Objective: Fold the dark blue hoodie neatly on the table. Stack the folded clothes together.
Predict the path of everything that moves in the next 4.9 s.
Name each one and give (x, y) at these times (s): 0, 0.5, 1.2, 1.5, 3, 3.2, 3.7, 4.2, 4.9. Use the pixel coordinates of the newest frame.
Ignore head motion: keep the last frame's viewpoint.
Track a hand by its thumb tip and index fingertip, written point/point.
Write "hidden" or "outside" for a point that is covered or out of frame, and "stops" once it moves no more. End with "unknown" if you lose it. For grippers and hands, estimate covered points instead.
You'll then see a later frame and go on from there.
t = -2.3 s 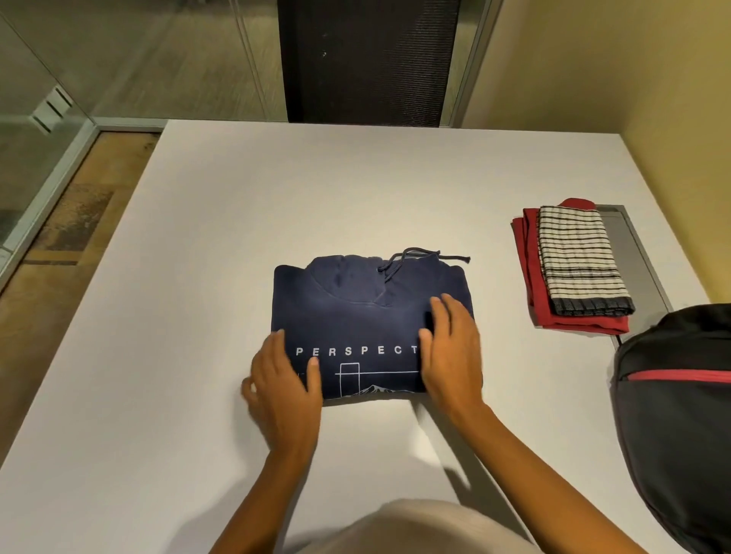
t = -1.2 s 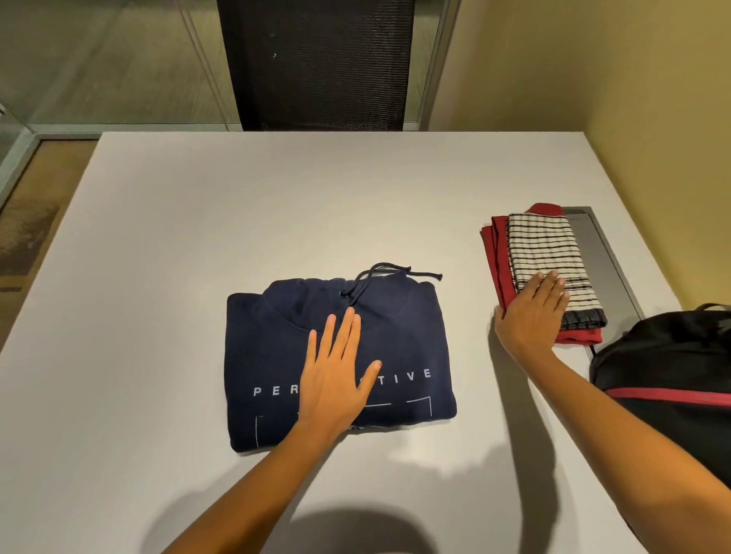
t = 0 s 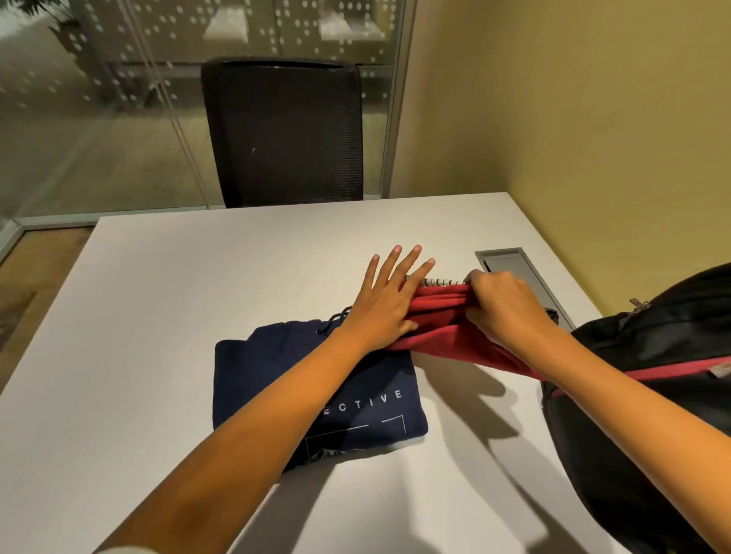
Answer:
folded red and checked clothes: (457, 320) (394, 291) (318, 364) (320, 362) (317, 368) stops
left hand: (417, 323)/(428, 262) (343, 278)/(353, 240) (283, 427)/(293, 383) (261, 366)/(240, 349) (309, 366)/(296, 331) (307, 367)/(288, 333) (290, 383)/(286, 360) (378, 392)/(393, 385) outside
right hand: (480, 303)/(480, 296) (436, 265)/(416, 238) (368, 396)/(354, 375) (374, 344)/(392, 322) (322, 371)/(320, 333) (322, 373)/(318, 333) (359, 366)/(356, 342) (550, 416)/(541, 398) outside

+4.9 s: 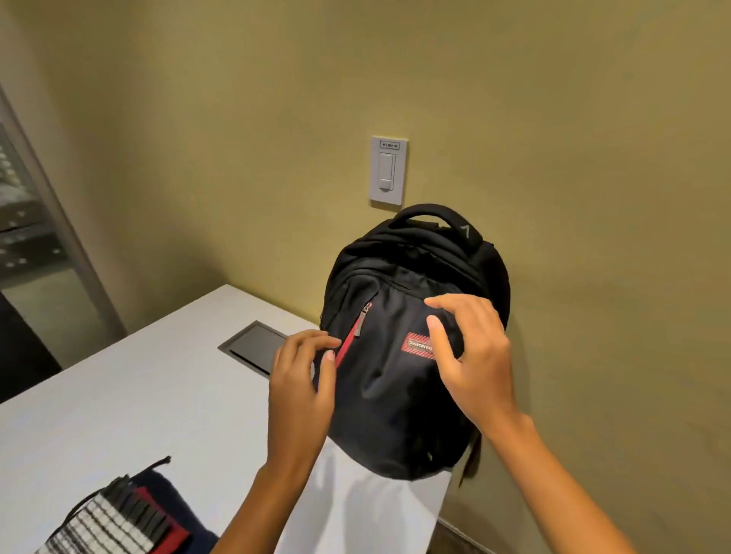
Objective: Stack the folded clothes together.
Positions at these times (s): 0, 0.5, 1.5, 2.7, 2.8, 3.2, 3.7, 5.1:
black backpack with red trim: (405, 348) (405, 348) (425, 340) (422, 315) (421, 313) (405, 309) (421, 311) (421, 335)
left hand: (329, 347)/(338, 338) (358, 264)/(342, 246) (328, 318)/(331, 322) (361, 255)/(364, 249) (353, 254)/(356, 251) (314, 262)/(325, 254) (470, 272)/(465, 263) (391, 380)/(382, 388)
right hand: (437, 315)/(433, 301) (401, 271)/(386, 239) (400, 266)/(384, 254) (371, 235)/(375, 233) (384, 229)/(386, 228) (471, 263)/(472, 258) (486, 269)/(490, 266) (449, 376)/(434, 362)

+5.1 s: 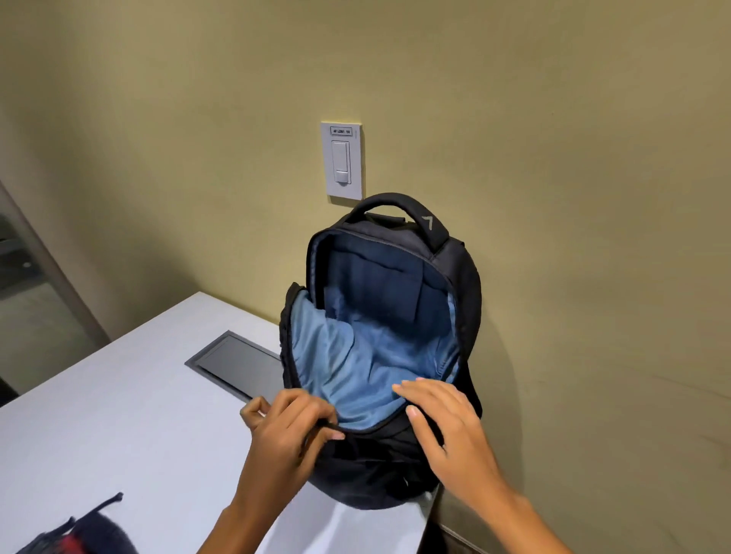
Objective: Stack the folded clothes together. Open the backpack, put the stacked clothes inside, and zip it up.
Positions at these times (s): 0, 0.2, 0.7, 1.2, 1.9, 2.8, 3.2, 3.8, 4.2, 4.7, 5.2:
dark blue hoodie: (97, 537) (97, 537) (97, 537) (97, 537) (97, 537) (97, 537) outside hidden outside outside outside
folded red and checked clothes: (59, 546) (59, 546) (59, 546) (59, 546) (59, 546) (59, 546) outside hidden outside (143, 222) (281, 154)
black backpack with red trim: (383, 354) (379, 360) (372, 367) (222, 468) (222, 468) (222, 468) (222, 468) (222, 468) (222, 468) (222, 468) (363, 385)
left hand: (338, 418)/(331, 426) (323, 470)/(313, 478) (321, 472)/(320, 455) (156, 534)/(174, 499) outside outside outside outside outside (256, 465)/(231, 391) (327, 366)/(339, 347)
right hand: (413, 406)/(397, 388) (399, 435)/(386, 423) (393, 421)/(366, 405) (252, 469)/(210, 455) outside outside/(48, 527) outside/(87, 542) outside outside (160, 144)/outside (308, 61)/outside

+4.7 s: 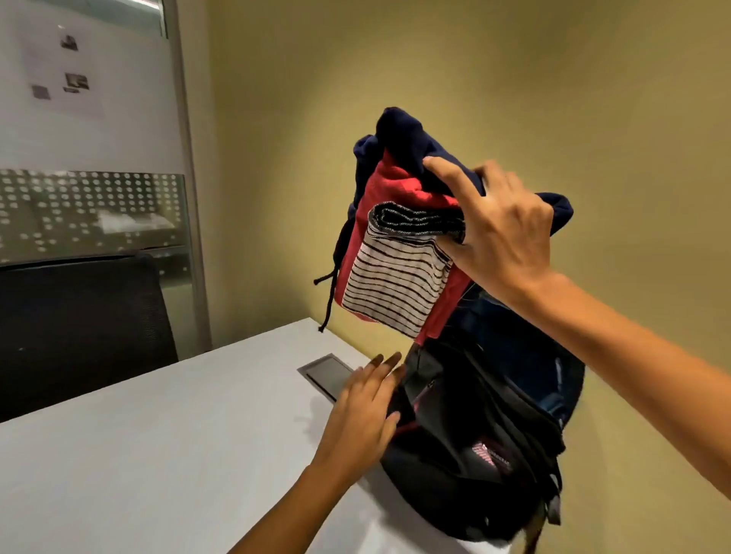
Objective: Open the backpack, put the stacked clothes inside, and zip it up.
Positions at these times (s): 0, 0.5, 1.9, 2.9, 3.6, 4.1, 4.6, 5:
dark blue hoodie: (417, 154) (502, 127) (484, 301) (479, 317) (475, 315) (470, 315) (549, 351) (522, 331)
folded red and checked clothes: (397, 257) (479, 224) (468, 353) (469, 346) (474, 337) (471, 337) (472, 345) (488, 331)
black backpack with red trim: (485, 411) (488, 400) (476, 392) (490, 385) (487, 377) stops
left hand: (409, 431)/(407, 372) (460, 380)/(472, 368) (427, 366)/(429, 376) (460, 349)/(461, 361) (456, 336)/(460, 343) (460, 332)/(459, 344) (460, 339)/(460, 347) (467, 339)/(466, 344)
right hand: (452, 225)/(449, 154) (524, 198)/(535, 135) (500, 359)/(493, 308) (478, 371)/(463, 310) (463, 355)/(467, 307) (463, 350)/(459, 312) (471, 337)/(459, 315) (516, 324)/(509, 308)

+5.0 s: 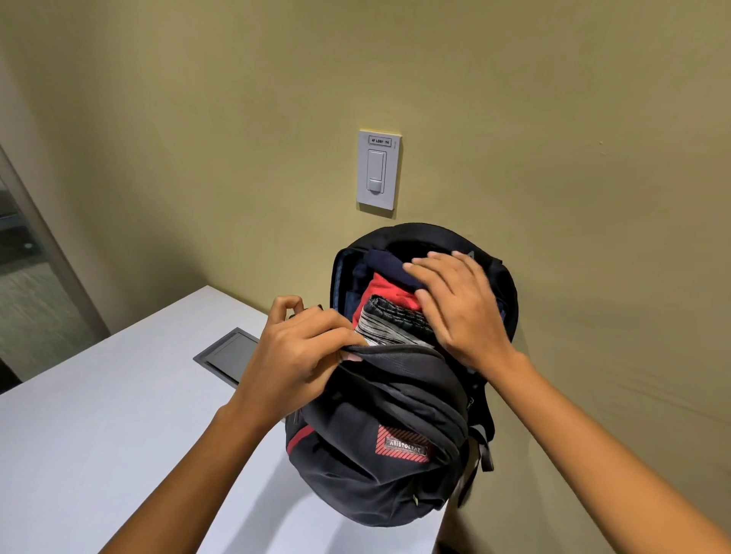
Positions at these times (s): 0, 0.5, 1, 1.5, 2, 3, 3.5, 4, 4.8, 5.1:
black backpack with red trim: (394, 379) (402, 375) (404, 373) (398, 375) (406, 374) (411, 356) (405, 356) (405, 359) (397, 365) (394, 365)
left hand: (359, 335)/(363, 333) (399, 312)/(404, 307) (411, 278)/(412, 280) (470, 348)/(473, 338) (437, 282)/(428, 271) (437, 249)/(432, 253) (441, 260)/(438, 258) (508, 388)/(523, 379) (481, 426)/(492, 423) (482, 412)/(495, 413)
right hand: (429, 288)/(420, 265) (479, 409)/(483, 391) (478, 399)/(471, 419) (491, 386)/(485, 386) (476, 352)/(482, 355) (495, 312)/(502, 318) (479, 420)/(490, 404) (495, 405)/(495, 414) (492, 424)/(493, 406) (483, 414)/(482, 399)

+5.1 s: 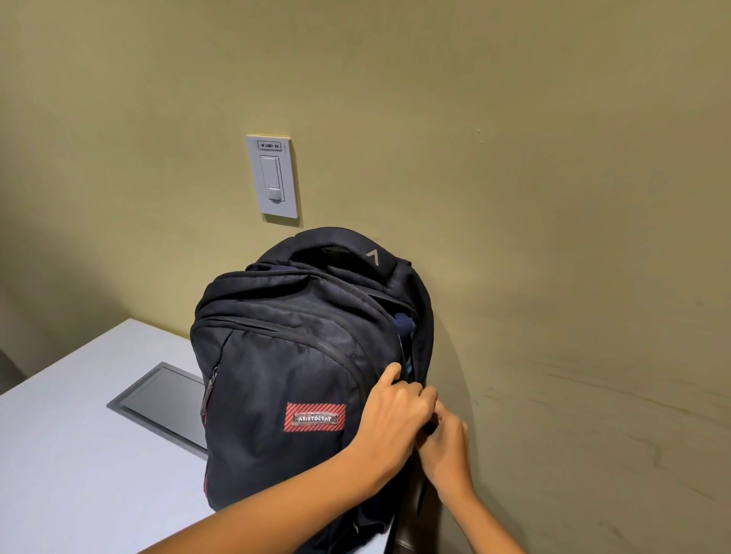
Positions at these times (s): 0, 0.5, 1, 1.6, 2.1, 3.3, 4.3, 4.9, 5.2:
black backpack with red trim: (311, 386) (309, 383) (312, 380) (308, 372) (307, 363) (304, 353) (325, 366) (308, 359) (308, 359)
left hand: (405, 424)/(415, 425) (411, 352)/(417, 349) (394, 301)/(395, 296) (371, 268)/(359, 268) (298, 246)/(286, 247) (239, 255)/(230, 251) (223, 361)/(226, 361) (258, 382)/(230, 343) (287, 356)/(258, 328)
right hand: (411, 424)/(408, 408) (410, 407)/(418, 388) (417, 373)/(425, 367) (372, 300)/(382, 281) (366, 297)/(372, 292) (274, 276)/(273, 266) (279, 257)/(282, 252) (262, 374)/(239, 333) (277, 343)/(256, 306)

